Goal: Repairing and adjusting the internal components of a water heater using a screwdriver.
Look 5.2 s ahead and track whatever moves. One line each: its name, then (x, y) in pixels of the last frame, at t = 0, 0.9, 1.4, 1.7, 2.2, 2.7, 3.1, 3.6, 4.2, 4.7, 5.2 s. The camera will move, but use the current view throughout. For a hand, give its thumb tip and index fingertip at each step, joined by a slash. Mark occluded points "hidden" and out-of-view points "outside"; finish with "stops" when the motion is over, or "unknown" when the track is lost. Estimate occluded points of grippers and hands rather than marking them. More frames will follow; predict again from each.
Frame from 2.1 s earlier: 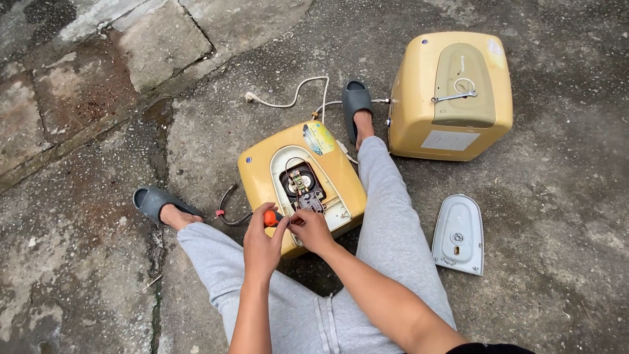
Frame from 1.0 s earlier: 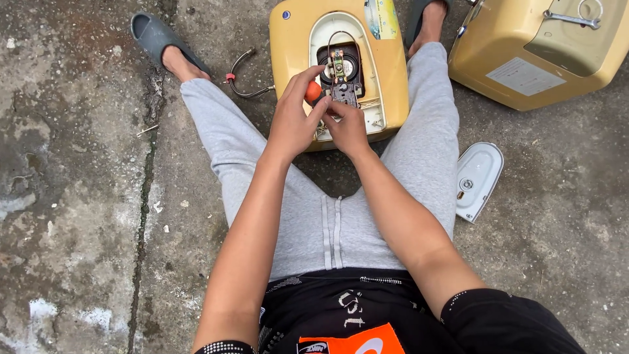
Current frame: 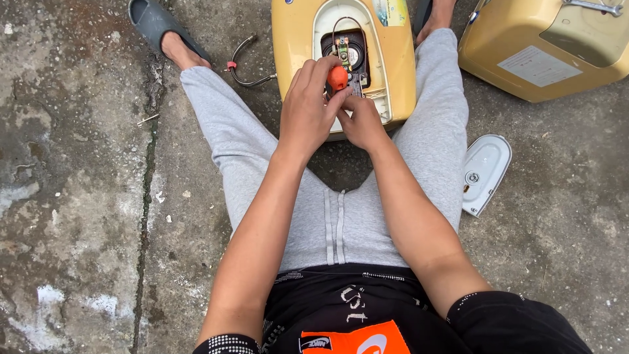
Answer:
orange and dark blue screwdriver: (338, 81) (337, 90) (337, 96) (326, 97) (340, 93) (335, 94) (336, 91) (338, 87) (341, 82) hidden hidden
left hand: (348, 89)/(340, 65) (335, 102)/(344, 74) (341, 105)/(339, 86) (340, 98)/(315, 94) (353, 92)/(334, 84) (357, 90)/(350, 54) (350, 72)/(357, 60) (343, 63)/(351, 63) (348, 93)/(351, 69) (342, 90)/(335, 87) (341, 81)/(337, 80)
right hand: (338, 108)/(336, 114) (337, 114)/(333, 119) (339, 116)/(343, 123) (333, 115)/(328, 115) (328, 96)/(335, 99) (339, 99)/(341, 98) (338, 103)/(336, 99) (332, 108)/(330, 100) (344, 103)/(338, 103) (343, 107)/(337, 100) (331, 101)/(331, 88)

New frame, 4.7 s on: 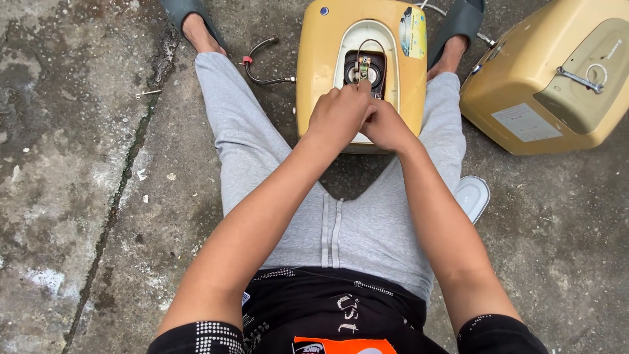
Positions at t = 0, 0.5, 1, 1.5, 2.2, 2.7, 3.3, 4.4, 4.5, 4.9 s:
left hand: (365, 104)/(360, 100) (364, 96)/(360, 95) (352, 116)/(359, 101) (352, 98)/(346, 99) (349, 116)/(351, 101) (355, 101)/(350, 93) (343, 121)/(360, 101) (371, 99)/(350, 106) (348, 110)/(354, 86) (348, 102)/(354, 91)
right hand: (357, 122)/(352, 114) (348, 114)/(350, 101) (353, 119)/(347, 110) (339, 115)/(342, 102) (345, 123)/(342, 119) (345, 124)/(347, 122) (346, 123)/(347, 115) (350, 124)/(363, 136) (349, 122)/(363, 136) (348, 125)/(358, 133)

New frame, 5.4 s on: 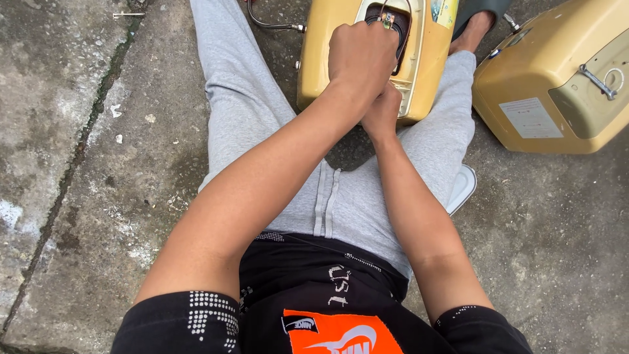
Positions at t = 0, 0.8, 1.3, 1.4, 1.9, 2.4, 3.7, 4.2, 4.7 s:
left hand: (374, 49)/(381, 59) (375, 55)/(385, 41) (395, 54)/(374, 66) (409, 66)/(369, 63) (369, 64)/(383, 49) (395, 55)/(372, 58) (406, 56)/(372, 66) (360, 68)/(379, 58) (382, 45)/(377, 61)
right hand: (364, 88)/(381, 101) (365, 90)/(378, 104) (365, 86)/(373, 100) (363, 89)/(379, 103) (364, 93)/(361, 98) (363, 87)/(378, 101) (366, 89)/(382, 104) (361, 86)/(361, 93) (366, 91)/(374, 101)

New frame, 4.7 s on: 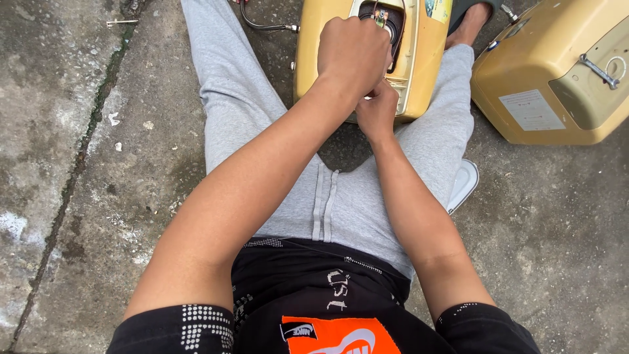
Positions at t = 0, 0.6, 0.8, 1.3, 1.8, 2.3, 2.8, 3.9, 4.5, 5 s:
left hand: (374, 44)/(370, 60) (353, 68)/(375, 61) (373, 68)/(372, 43) (360, 65)/(380, 46) (372, 80)/(376, 49) (377, 81)/(375, 52) (398, 79)/(372, 33) (385, 77)/(371, 35) (398, 81)/(376, 22) (347, 61)/(343, 61)
right hand: (361, 91)/(369, 101) (359, 86)/(362, 97) (354, 89)/(359, 96) (359, 85)/(360, 98) (362, 90)/(365, 98) (361, 90)/(360, 94) (357, 90)/(361, 96) (352, 87)/(354, 90) (359, 90)/(360, 97) (363, 75)/(363, 73)

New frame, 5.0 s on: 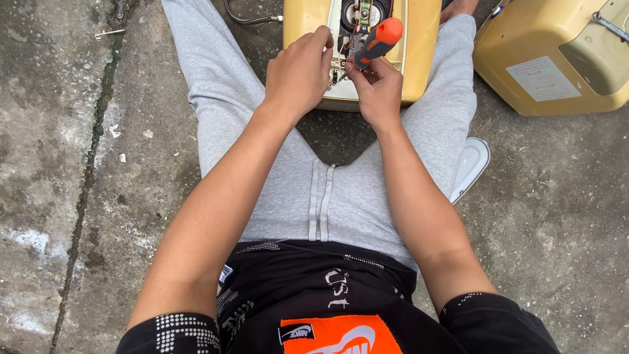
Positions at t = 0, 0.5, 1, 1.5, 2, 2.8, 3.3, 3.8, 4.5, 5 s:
orange and dark blue screwdriver: (374, 47) (394, 48) (397, 51) (360, 63) (349, 62) (376, 68) (393, 100) (401, 99) (397, 104) (390, 101)
small black plastic cable clamp: hidden hidden hidden hidden (335, 72) (333, 79) (348, 93) (357, 84) (352, 93) (345, 99)
left hand: (327, 51)/(324, 52) (341, 92)/(340, 72) (318, 117)/(321, 109) (293, 106)/(295, 102) (297, 108)/(300, 106) (304, 104)/(299, 100) (329, 105)/(325, 100) (356, 98)/(360, 91) (356, 106)/(355, 88) (348, 112)/(346, 88)
right hand: (348, 64)/(349, 62) (361, 63)/(361, 61) (370, 74)/(369, 68) (339, 82)/(340, 78) (336, 77)/(339, 75) (332, 81)/(334, 79) (347, 98)/(351, 96) (355, 92)/(359, 92) (353, 95)/(361, 113) (350, 98)/(365, 125)

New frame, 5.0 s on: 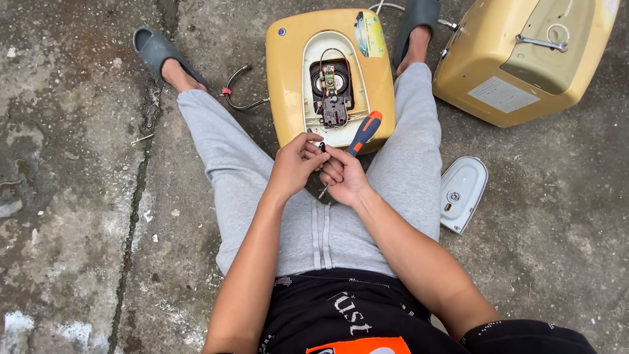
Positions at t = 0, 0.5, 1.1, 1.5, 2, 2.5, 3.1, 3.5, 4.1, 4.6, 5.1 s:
left hand: (326, 157)/(321, 139) (318, 153)/(314, 139) (323, 156)/(314, 142) (326, 154)/(315, 146) (322, 155)/(316, 146) (314, 152)/(311, 147) (315, 153)/(311, 147) (318, 159)/(313, 146) (312, 156)/(311, 147) stops
right hand: (327, 147)/(344, 165) (323, 151)/(330, 159) (326, 148)/(337, 165) (325, 149)/(338, 163) (328, 145)/(336, 160) (328, 150)/(322, 142) (325, 154)/(321, 143) (325, 149)/(320, 137) (324, 149)/(319, 142) stops

